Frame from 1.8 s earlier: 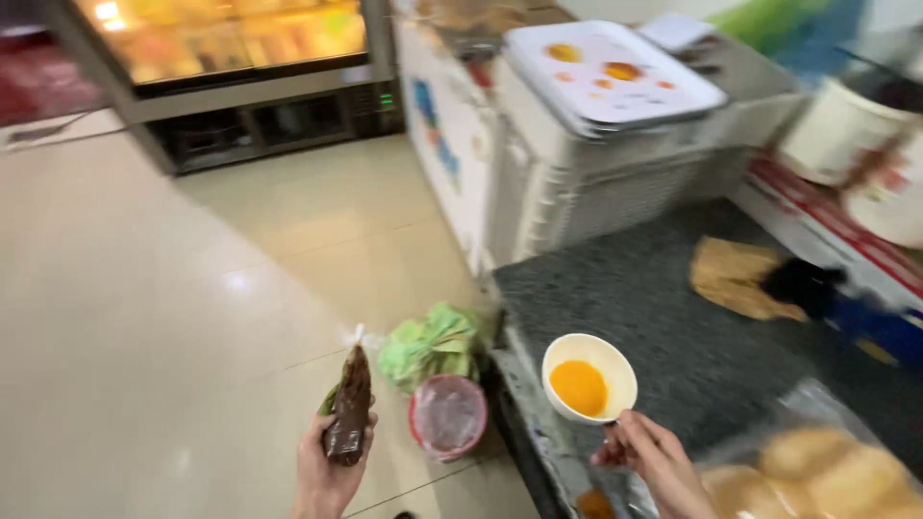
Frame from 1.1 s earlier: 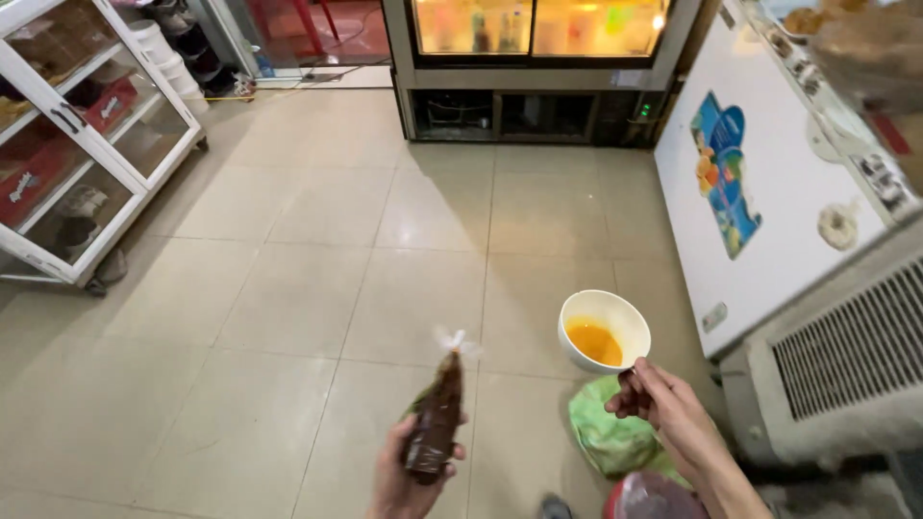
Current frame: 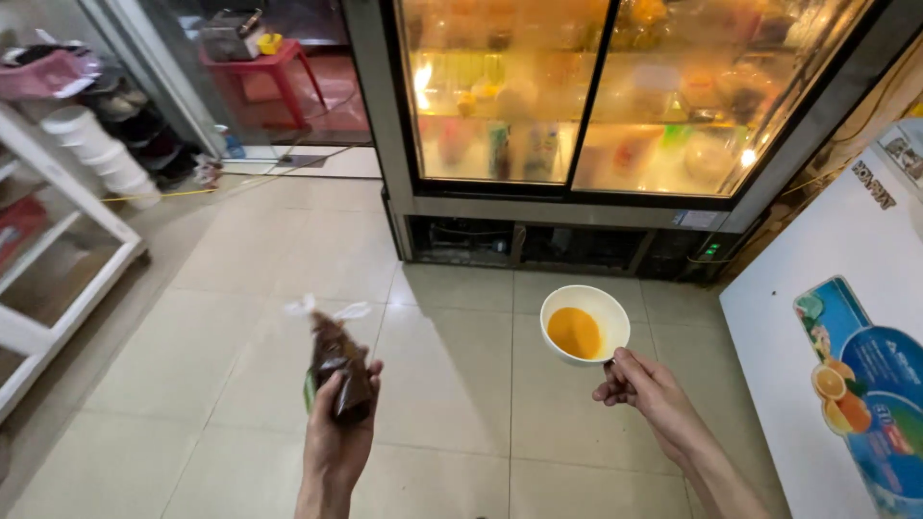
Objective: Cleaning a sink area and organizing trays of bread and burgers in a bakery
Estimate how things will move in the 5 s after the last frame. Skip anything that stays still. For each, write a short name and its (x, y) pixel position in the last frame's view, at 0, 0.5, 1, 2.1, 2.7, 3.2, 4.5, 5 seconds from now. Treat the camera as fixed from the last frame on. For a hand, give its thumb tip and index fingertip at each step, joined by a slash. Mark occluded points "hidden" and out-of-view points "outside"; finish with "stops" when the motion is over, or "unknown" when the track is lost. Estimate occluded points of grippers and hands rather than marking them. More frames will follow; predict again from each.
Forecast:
white cup of egg yolk: (584, 323) (563, 160) (522, 89) (493, 76) (445, 76) (432, 94) (440, 19) (440, 19)
green and brown piping bags: (336, 368) (407, 89) (397, 2) (423, 2) (392, 89) (398, 158) outside outside
sliding glass display fridge door: (499, 87) (499, 87) (515, 18) (534, 12) (546, 40) (546, 40) outside outside
left hand: (342, 376)/(346, 351) (434, 105)/(375, 83) (417, 13)/outside (434, 13)/outside (401, 97)/(384, 86) (398, 159)/(396, 163) outside outside
right hand: (618, 352)/(617, 383) (586, 182)/(585, 200) (545, 104)/(543, 119) (516, 88)/(512, 103) (457, 87)/(454, 101) (437, 102)/(431, 110) (513, 22)/(512, 15) (500, 38)/(498, 22)

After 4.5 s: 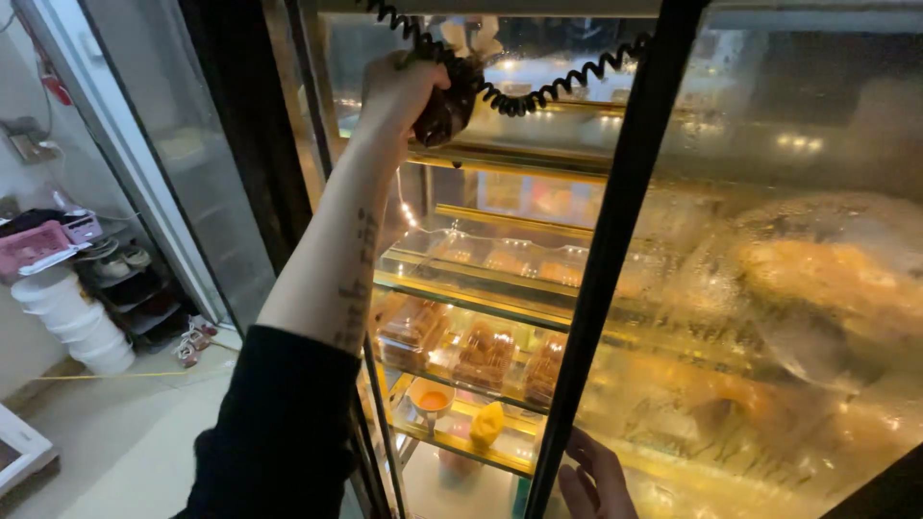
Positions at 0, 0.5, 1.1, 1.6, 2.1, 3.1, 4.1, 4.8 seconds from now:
sliding glass display fridge door: (764, 281) (757, 273) (601, 290) (508, 331) (532, 353) (532, 353) hidden hidden
left hand: (444, 82)/(439, 69) (510, 93)/(457, 101) (316, 398)/(305, 355) (195, 488)/(165, 436) (307, 475)/(321, 439) unknown
right hand: (570, 468)/(571, 431) (541, 473)/(542, 428) (410, 436)/(419, 384) (326, 408)/(343, 362) (342, 489)/(323, 473) unknown

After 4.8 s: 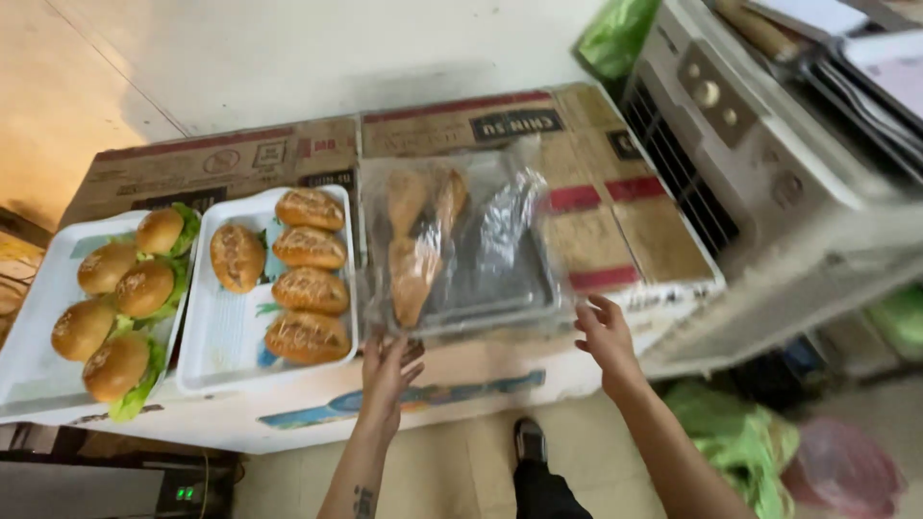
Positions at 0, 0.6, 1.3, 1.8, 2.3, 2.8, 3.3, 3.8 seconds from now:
metal tray of triangular pastries: (464, 238) (459, 226) (475, 208) (518, 188) (519, 164) (486, 214) (473, 283) (470, 373)
large clear plastic bag: (461, 235) (460, 230) (475, 220) (513, 211) (511, 224) (491, 239) (473, 291) (533, 221)
left hand: (405, 336)/(382, 330) (389, 319)/(398, 333) (345, 385)/(346, 375) (419, 357)/(404, 344) (464, 344)/(462, 321) (471, 301)/(464, 305) (423, 372)/(419, 371) (398, 507)/(390, 503)
right hand: (580, 303)/(590, 300) (529, 222)/(520, 248) (547, 215)/(548, 215) (600, 205)/(593, 217) (593, 176)/(582, 186) (571, 219)/(564, 225) (591, 166)/(567, 183) (610, 107)/(604, 114)

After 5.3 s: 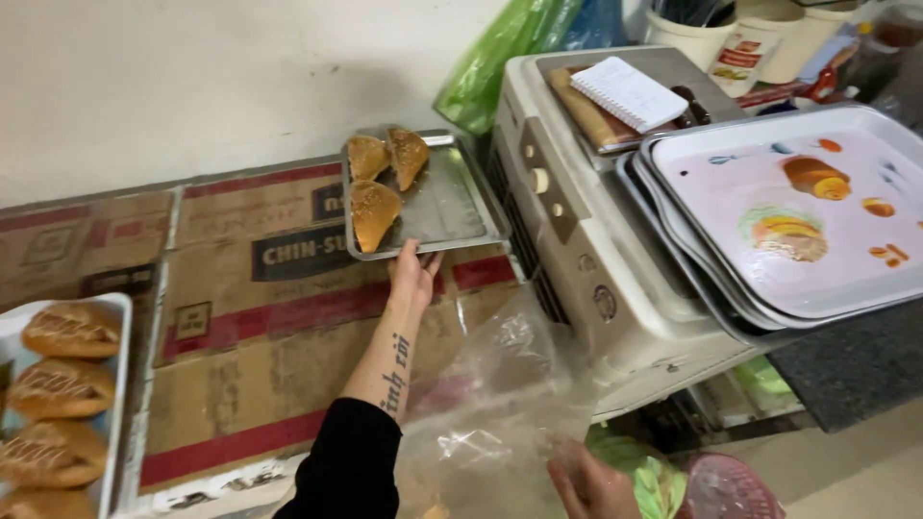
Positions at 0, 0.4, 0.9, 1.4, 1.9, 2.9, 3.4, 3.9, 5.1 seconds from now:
large clear plastic bag: (483, 418) (449, 412) (422, 433) (411, 430) (399, 447) (416, 434) (423, 429) (401, 467) outside
white tray of oblong bread rolls: (50, 411) (50, 411) (50, 411) (42, 412) (204, 259) (284, 198) stops
white tray of burgers: outside outside outside outside outside outside outside outside (367, 370)
left hand: (418, 240)/(412, 234) (399, 274)/(407, 277) outside outside (178, 333)/(190, 318) outside outside outside (270, 414)/(277, 385)
right hand: (554, 470)/(553, 437) (534, 436)/(536, 420) (533, 370)/(537, 344) (517, 382)/(519, 357) (522, 423)/(531, 386) unknown

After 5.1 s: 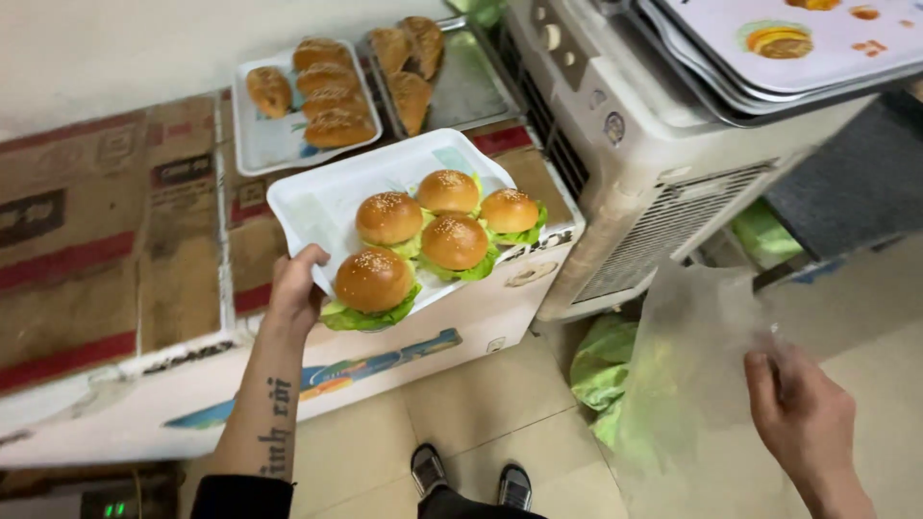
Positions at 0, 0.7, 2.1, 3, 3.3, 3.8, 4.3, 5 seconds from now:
large clear plastic bag: (692, 368) (674, 392) (661, 383) (714, 438) (732, 416) (826, 398) (730, 454) (739, 419)
white tray of burgers: (404, 223) (456, 207) stops
left hand: (327, 261)/(328, 244) (349, 204)/(346, 209) (635, 311)/(628, 323) (700, 360)/(706, 330) (840, 386)/(869, 371) (772, 399)/(696, 284) (716, 399)/(678, 385) (771, 417)/(738, 325)
right hand: (757, 363)/(766, 360) (731, 395)/(732, 376) (790, 468)/(788, 465) outside (852, 516)/(893, 461) outside outside outside

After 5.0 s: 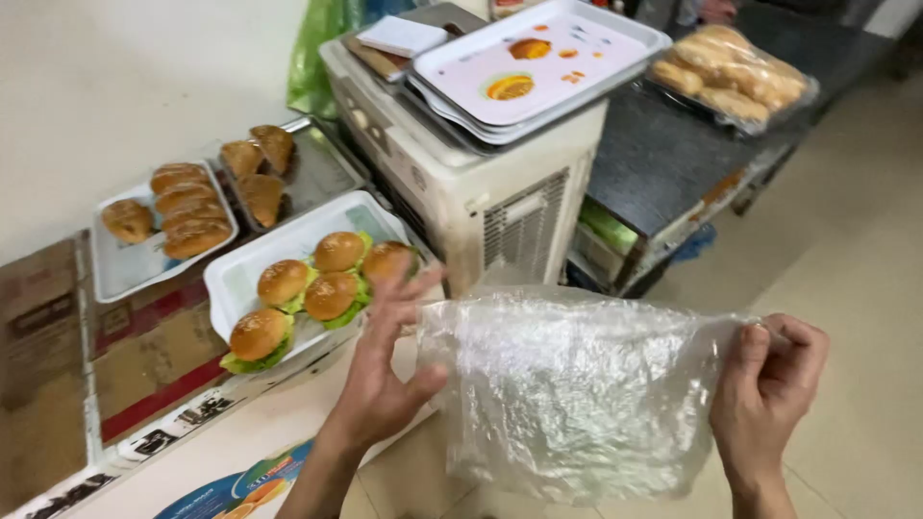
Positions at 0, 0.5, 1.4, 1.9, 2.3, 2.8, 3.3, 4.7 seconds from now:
large clear plastic bag: (577, 392) (480, 320) (401, 23) (408, 26) (408, 26) (408, 26) hidden hidden
left hand: (445, 372)/(442, 308) (367, 306)/(327, 212) (346, 33)/(324, 9) outside (241, 42)/(206, 25) (152, 401)/(155, 387) outside outside/(252, 499)
right hand: (754, 328)/(765, 330) (601, 240)/(604, 238) (565, 226)/(565, 223) (576, 234)/(563, 239) (524, 244)/(510, 250) (371, 341)/(355, 355) (166, 451)/(162, 468) (292, 453)/(282, 466)

